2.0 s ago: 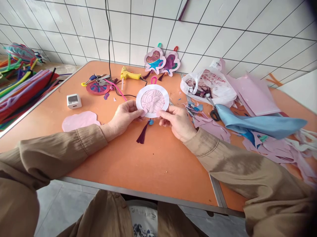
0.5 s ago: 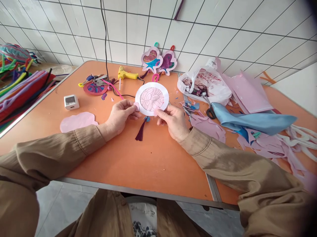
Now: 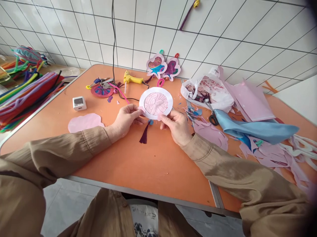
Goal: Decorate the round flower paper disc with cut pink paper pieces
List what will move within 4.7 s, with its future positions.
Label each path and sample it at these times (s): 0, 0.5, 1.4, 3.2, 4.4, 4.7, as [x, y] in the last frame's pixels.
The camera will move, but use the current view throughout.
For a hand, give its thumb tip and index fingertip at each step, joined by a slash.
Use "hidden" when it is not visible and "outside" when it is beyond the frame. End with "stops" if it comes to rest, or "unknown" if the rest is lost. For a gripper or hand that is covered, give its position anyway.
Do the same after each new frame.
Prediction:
round white and pink flower disc with tassel: [156, 103] [146, 101] [155, 107] [141, 65] stops
small pink paper heart: [160, 117] [155, 123] [148, 137] stops
small pink paper piece: [142, 110] [141, 111] [141, 114] [146, 120] [147, 121] [146, 118]
left hand: [144, 111]/[141, 112] [141, 108]/[136, 111] [146, 112]/[141, 116] [145, 122]/[144, 124] [146, 122]/[145, 126] [145, 117]/[143, 122]
right hand: [158, 115]/[161, 119] [153, 123]/[153, 123] [155, 117]/[159, 125] [149, 63]/[148, 64] [153, 53]/[152, 54] [143, 79]/[150, 91]

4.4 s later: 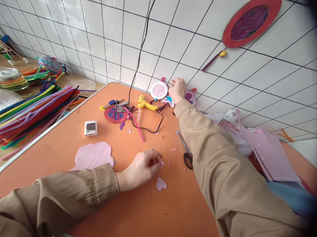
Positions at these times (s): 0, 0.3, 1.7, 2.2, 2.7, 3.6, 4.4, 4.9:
red round ornament with blue flower: [116, 114] [116, 114] hidden [109, 98] [146, 100] [151, 86] [162, 76] [155, 87]
small pink paper piece: [161, 163] [160, 158] [160, 176] [160, 176] [159, 177] [159, 179] stops
left hand: [160, 164]/[158, 168] [159, 158]/[157, 162] unknown
right hand: [171, 83]/[170, 83] [162, 115]/[168, 128] [161, 175]/[162, 182] [159, 175]/[163, 183] [161, 175]/[164, 185] [162, 177]/[166, 188] unknown

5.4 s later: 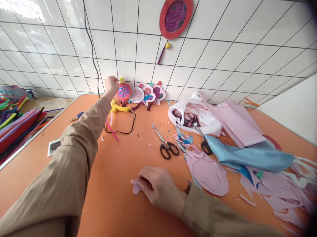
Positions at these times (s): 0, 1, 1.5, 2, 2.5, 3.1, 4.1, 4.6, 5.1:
large pink fish-shaped paper cutout: [53, 193] [53, 193] [108, 190] [109, 186] [106, 211] [121, 210] [129, 211] [131, 206] [130, 213]
small pink paper piece: [135, 182] [134, 185] [138, 180] [140, 176] stops
left hand: [119, 81]/[119, 80] [68, 162]/[78, 154] [116, 161]/[119, 158] [108, 175]/[112, 159] [107, 178]/[110, 169] [121, 172]/[120, 158] [128, 175]/[113, 177] [130, 183]/[128, 173] [127, 183]/[125, 176]
right hand: [139, 178]/[144, 187] [138, 177]/[142, 186] [138, 173]/[143, 180] [143, 169]/[137, 159] [140, 171]/[135, 162] [142, 177]/[135, 167] [143, 171]/[148, 167] [152, 163]/[156, 169] [149, 165]/[151, 169]

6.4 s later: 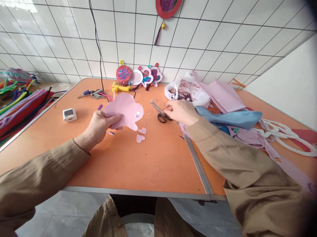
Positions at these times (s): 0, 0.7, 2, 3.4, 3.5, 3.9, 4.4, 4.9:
large pink fish-shaped paper cutout: [123, 111] [131, 119] [135, 126] stops
black-handled scissors: [160, 111] [160, 113] [163, 132] [163, 134] stops
left hand: [125, 116]/[120, 121] [131, 123]/[126, 131] [133, 131]/[127, 138] stops

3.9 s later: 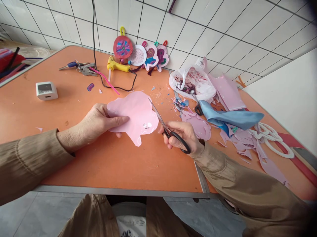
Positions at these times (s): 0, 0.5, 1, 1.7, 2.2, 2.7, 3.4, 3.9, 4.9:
large pink fish-shaped paper cutout: [134, 115] [134, 116] [134, 116] [133, 115] [132, 114] [130, 113] [131, 114] [134, 116] [139, 123]
left hand: [131, 120]/[122, 129] [131, 121]/[122, 129] [131, 120]/[122, 129] [131, 120]/[121, 126] [131, 118]/[122, 120] [129, 114]/[120, 119] [132, 116]/[122, 122] [133, 123]/[123, 129] [139, 138]/[124, 146]
right hand: [167, 140]/[158, 135] [166, 140]/[159, 135] [165, 140]/[159, 135] [163, 141]/[159, 136] [162, 141]/[159, 137] [160, 142]/[158, 138] stops

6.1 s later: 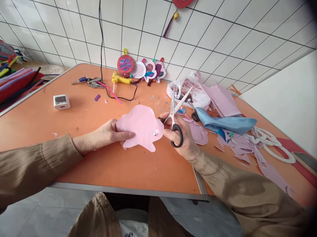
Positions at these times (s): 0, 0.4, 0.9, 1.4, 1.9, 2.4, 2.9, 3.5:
large pink fish-shaped paper cutout: [141, 126] [141, 128] [141, 134] [140, 137] [146, 128] [148, 124] [152, 124] [157, 119]
black-handled scissors: [172, 115] [172, 117] [170, 113] [164, 115] [171, 109] [172, 110] [177, 112] [184, 109]
left hand: [137, 135]/[127, 143] [138, 136]/[127, 143] [136, 141]/[123, 143] [137, 140]/[125, 145] [122, 99]/[130, 135] [140, 131]/[133, 137] [141, 127]/[131, 134] [138, 122]/[136, 129]
right hand: [159, 130]/[160, 119] [156, 129]/[162, 118] [155, 128]/[160, 118] [150, 125]/[156, 118] [156, 119]/[163, 115] [158, 116]/[164, 113] [163, 116]/[170, 113] [169, 116]/[175, 113]

